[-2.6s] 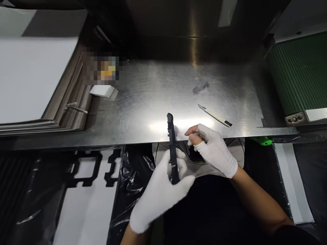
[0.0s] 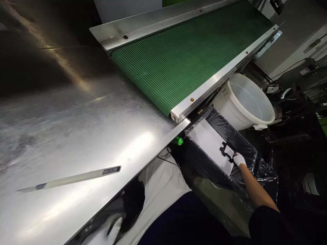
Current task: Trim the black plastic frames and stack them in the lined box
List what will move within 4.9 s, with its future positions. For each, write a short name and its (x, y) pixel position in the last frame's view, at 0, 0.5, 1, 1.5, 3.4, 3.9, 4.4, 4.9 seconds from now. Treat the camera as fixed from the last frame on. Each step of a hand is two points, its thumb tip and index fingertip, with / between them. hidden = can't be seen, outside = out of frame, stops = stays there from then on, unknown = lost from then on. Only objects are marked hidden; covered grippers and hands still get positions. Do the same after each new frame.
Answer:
black plastic frame: (228, 152) (228, 150) (232, 148) (156, 219) (228, 150) hidden hidden hidden
right hand: (230, 155)/(232, 154) (226, 155)/(228, 154) (231, 145)/(230, 147) outside/(160, 218) (227, 157)/(229, 155) unknown

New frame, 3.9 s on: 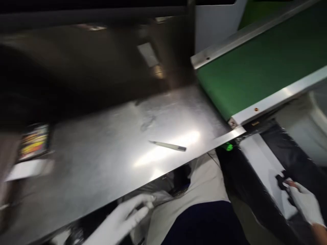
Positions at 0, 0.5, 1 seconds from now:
left hand: (149, 205)/(153, 201) outside outside

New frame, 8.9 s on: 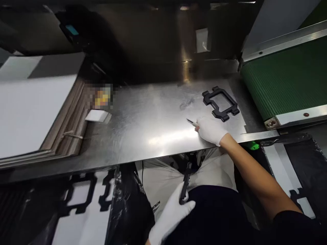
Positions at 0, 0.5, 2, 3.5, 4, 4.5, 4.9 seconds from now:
black plastic frame: (185, 184) (184, 179) (185, 182) (172, 198) (173, 198) (175, 191) (174, 194)
slim utility knife: (200, 127) (194, 195) (197, 173) (196, 204) (196, 205) (198, 191) (199, 193)
left hand: (192, 203)/(190, 190) (192, 194)/(192, 188) (183, 193)/(187, 192) (189, 203)/(181, 212) (192, 202)/(181, 215) (188, 202)/(184, 208) (179, 213)/(184, 207)
right hand: (198, 127)/(199, 127) (189, 192)/(189, 199) (193, 174)/(192, 168) (192, 202)/(197, 206) (192, 201)/(197, 206) (195, 191)/(201, 201) (194, 193)/(201, 204)

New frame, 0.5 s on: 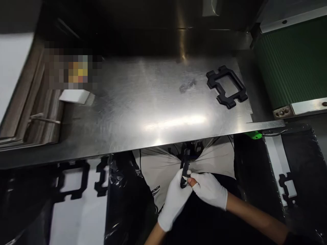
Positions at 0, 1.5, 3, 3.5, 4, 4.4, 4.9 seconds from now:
black plastic frame: (184, 167) (186, 170) (171, 184) (172, 184) (175, 179) (175, 183) (128, 150)
slim utility knife: (194, 182) (198, 161) (196, 190) (196, 190) (199, 179) (200, 182) (216, 148)
left hand: (193, 182)/(192, 176) (184, 181)/(187, 180) (189, 189)/(181, 196) (192, 188)/(181, 199) (189, 189)/(184, 194) (182, 203)/(185, 194) (98, 182)/(129, 167)
right hand: (189, 179)/(189, 185) (195, 163)/(192, 157) (192, 189)/(197, 191) (192, 187)/(196, 191) (196, 179)/(202, 188) (196, 182)/(202, 191) (210, 149)/(206, 150)

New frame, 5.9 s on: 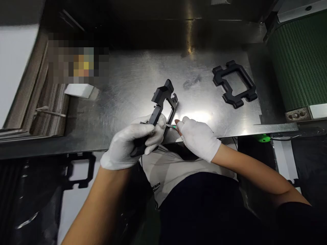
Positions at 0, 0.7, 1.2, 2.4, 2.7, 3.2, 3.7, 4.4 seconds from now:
black plastic frame: (159, 114) (148, 120) (144, 139) (138, 188) (143, 193) (152, 188) (155, 186) (163, 181)
slim utility knife: (179, 129) (194, 112) (197, 114) stops
white sponge block: (79, 90) (79, 90) (79, 90) (100, 110) (147, 164) (163, 157) (167, 156) (169, 170)
left hand: (155, 128)/(164, 128) (117, 126)/(134, 129) (90, 158)/(118, 156) (158, 216)/(150, 176) (150, 216)/(154, 196) (155, 214)/(163, 195) (159, 210)/(169, 191) (163, 210)/(170, 194)
right hand: (181, 127)/(180, 127) (194, 111)/(195, 112) (180, 125)/(157, 133) (99, 121)/(96, 116) (150, 173)/(131, 169) (161, 177)/(150, 168) (167, 175)/(157, 166) (173, 178)/(163, 170)

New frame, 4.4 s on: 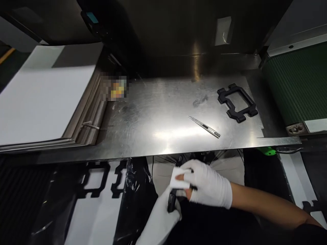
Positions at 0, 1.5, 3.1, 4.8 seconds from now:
white sponge block: (180, 178) (178, 181) (156, 197) (155, 154)
left hand: (175, 218)/(180, 202) (182, 209)/(182, 179) (175, 214)/(178, 191) (106, 191)/(115, 186)
right hand: (184, 186)/(176, 178) (185, 194)/(172, 187) (175, 203)/(159, 202) (165, 163)/(165, 153)

